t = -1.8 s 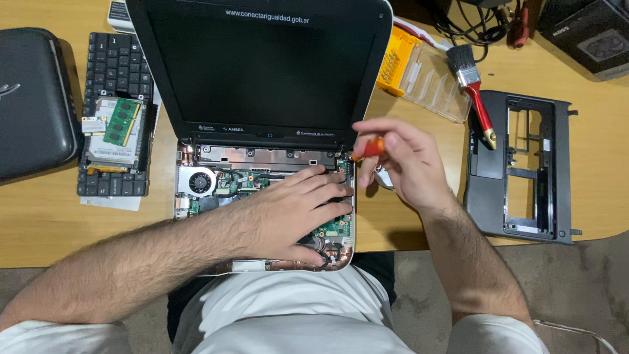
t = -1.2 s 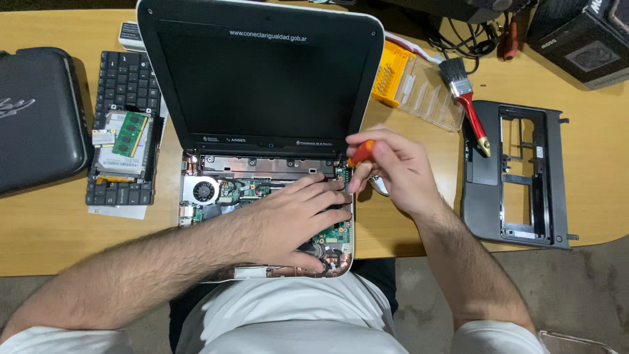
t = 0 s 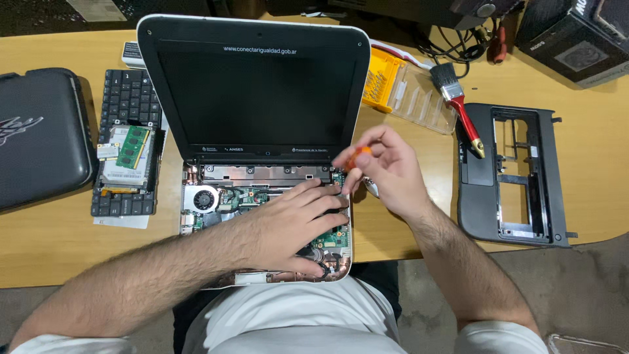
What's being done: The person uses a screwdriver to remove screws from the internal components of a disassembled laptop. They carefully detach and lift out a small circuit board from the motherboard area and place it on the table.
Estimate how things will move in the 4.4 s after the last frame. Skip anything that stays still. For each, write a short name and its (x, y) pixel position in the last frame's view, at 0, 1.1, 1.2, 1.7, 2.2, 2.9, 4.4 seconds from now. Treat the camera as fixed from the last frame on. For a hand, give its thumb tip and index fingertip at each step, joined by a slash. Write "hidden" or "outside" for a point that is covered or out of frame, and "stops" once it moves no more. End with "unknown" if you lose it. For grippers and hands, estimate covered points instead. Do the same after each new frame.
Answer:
right hand: (355, 155)/(359, 150) (362, 148)/(345, 141) (369, 147)/(347, 126) (351, 156)/(350, 151) (362, 152)/(350, 142) (360, 150)/(346, 142) (375, 145)/(346, 137)

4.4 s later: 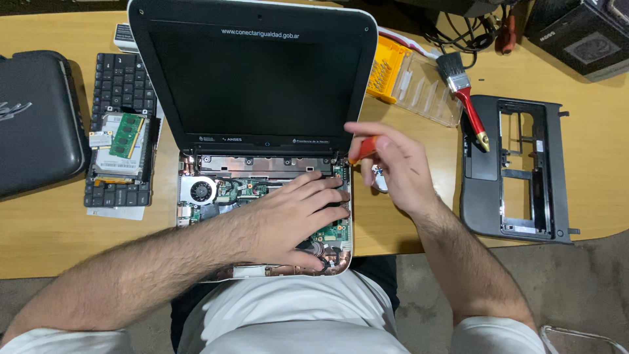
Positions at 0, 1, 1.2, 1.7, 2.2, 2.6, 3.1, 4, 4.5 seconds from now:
left hand: (323, 270)/(346, 214) (323, 269)/(345, 215) (331, 257)/(335, 218) (324, 244)/(321, 220) (327, 244)/(323, 221) (330, 241)/(329, 219) (329, 242)/(328, 219) (325, 239)/(322, 220) (324, 238)/(326, 220)
right hand: (379, 137)/(349, 128) (362, 148)/(348, 135) (363, 145)/(350, 134) (363, 144)/(350, 139) (356, 155)/(360, 144) (359, 151)/(357, 138) (378, 138)/(348, 132) (367, 144)/(347, 127) (369, 142)/(349, 129)

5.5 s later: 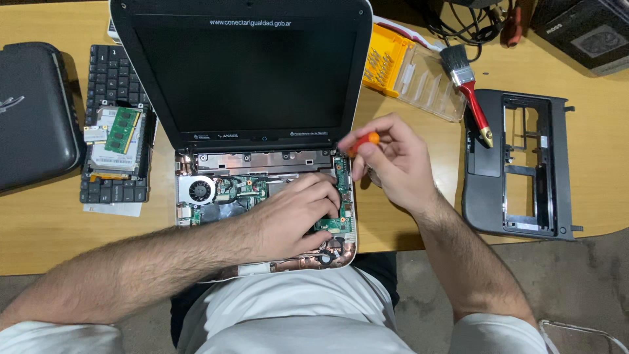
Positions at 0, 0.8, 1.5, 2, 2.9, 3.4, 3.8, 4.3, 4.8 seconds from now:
red and orange screwdriver: (363, 144) (359, 142) (367, 143) (363, 138) (370, 138) (400, 133) (397, 127) (407, 117) (408, 134)
left hand: (329, 234)/(328, 220) (328, 234)/(329, 218) (333, 235)/(339, 206) (327, 238)/(325, 215) (327, 242)/(317, 224) (320, 248)/(314, 227) (319, 247)/(314, 225) (321, 247)/(318, 226) (325, 244)/(322, 228)
right hand: (363, 142)/(359, 131) (361, 143)/(355, 128) (365, 143)/(373, 128) (375, 134)/(360, 122) (387, 132)/(372, 120) (425, 114)/(406, 105) (383, 143)/(384, 119) (387, 127)/(392, 122) (384, 149)/(387, 139)

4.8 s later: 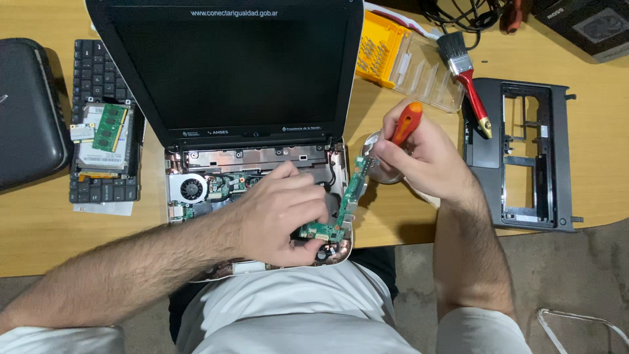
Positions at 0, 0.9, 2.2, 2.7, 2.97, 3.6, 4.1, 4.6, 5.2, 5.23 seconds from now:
red and orange screwdriver: (404, 127) (435, 158) (347, 225) (345, 217) (347, 218) (337, 225) (339, 224) (334, 225) (344, 223) (346, 222)
small L-shaped green circuit board: (345, 206) (320, 176) (215, 222) (131, 208) (141, 178) (149, 164) (151, 158) (150, 158) (143, 164) (143, 164)
left hand: (320, 240)/(316, 224) (297, 175)/(301, 170) (182, 235)/(165, 222) (109, 234)/(91, 216) (131, 207)/(107, 189) (150, 196)/(106, 187) (152, 190)/(107, 194) (155, 188)/(107, 197) (177, 209)/(173, 190) (176, 210)/(173, 190)
right hand: (379, 143)/(382, 132) (374, 184)/(389, 173) (311, 226)/(305, 202) (308, 218)/(303, 202) (309, 220)/(304, 206) (298, 225)/(296, 217) (300, 224)/(299, 216) (297, 225)/(296, 218) (305, 222)/(310, 214) (307, 221)/(311, 214)

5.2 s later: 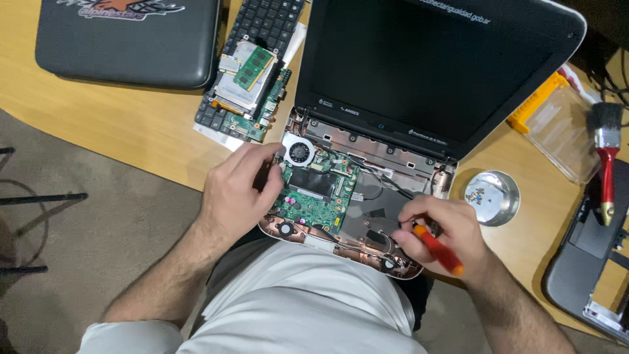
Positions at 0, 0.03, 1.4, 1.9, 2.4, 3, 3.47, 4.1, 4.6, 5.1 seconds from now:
red and orange screwdriver: (432, 245) (435, 245) (352, 211) (352, 222) (343, 232) (348, 219) (352, 230) (341, 225) stops
left hand: (278, 166)/(284, 149) (277, 166)/(283, 149) (271, 206)/(265, 205) (317, 220)/(313, 218) (315, 219)/(310, 218) (310, 218)/(307, 215) (311, 218)/(310, 215) (313, 224)/(316, 215) (315, 218)/(314, 215) (316, 217)/(316, 215)
right hand: (392, 227)/(398, 222) (395, 227)/(399, 222) (339, 225)/(343, 199) (334, 232)/(348, 211) (331, 242)/(326, 217) (343, 224)/(348, 210) (358, 233)/(340, 226) (346, 225)/(355, 226) (336, 227)/(350, 225) (338, 225)/(356, 224)

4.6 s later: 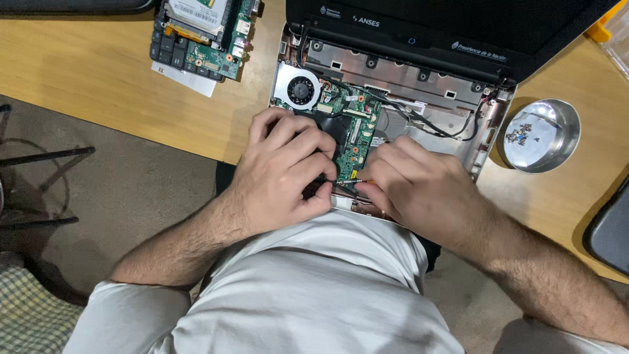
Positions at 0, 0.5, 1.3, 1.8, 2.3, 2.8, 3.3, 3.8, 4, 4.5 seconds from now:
red and orange screwdriver: (362, 181) (357, 182) (363, 181) (372, 180) (371, 163) (365, 163) (364, 160) (367, 155) (367, 155) (372, 154)
left hand: (329, 178)/(326, 174) (329, 176)/(329, 173) (327, 180)/(326, 172) (327, 187)/(324, 174) (340, 208)/(317, 173) (332, 192)/(314, 173) (330, 189)/(314, 173) (318, 183)/(314, 173) (318, 178)/(309, 172) (328, 174)/(317, 174)
right hand: (354, 183)/(371, 180) (356, 180)/(378, 178) (359, 179)/(372, 180) (363, 181)/(376, 178) (350, 171)/(346, 164) (352, 161)/(342, 166) (349, 167)/(341, 163) (349, 169)/(342, 161) (348, 169)/(342, 162) (348, 170)/(348, 163)

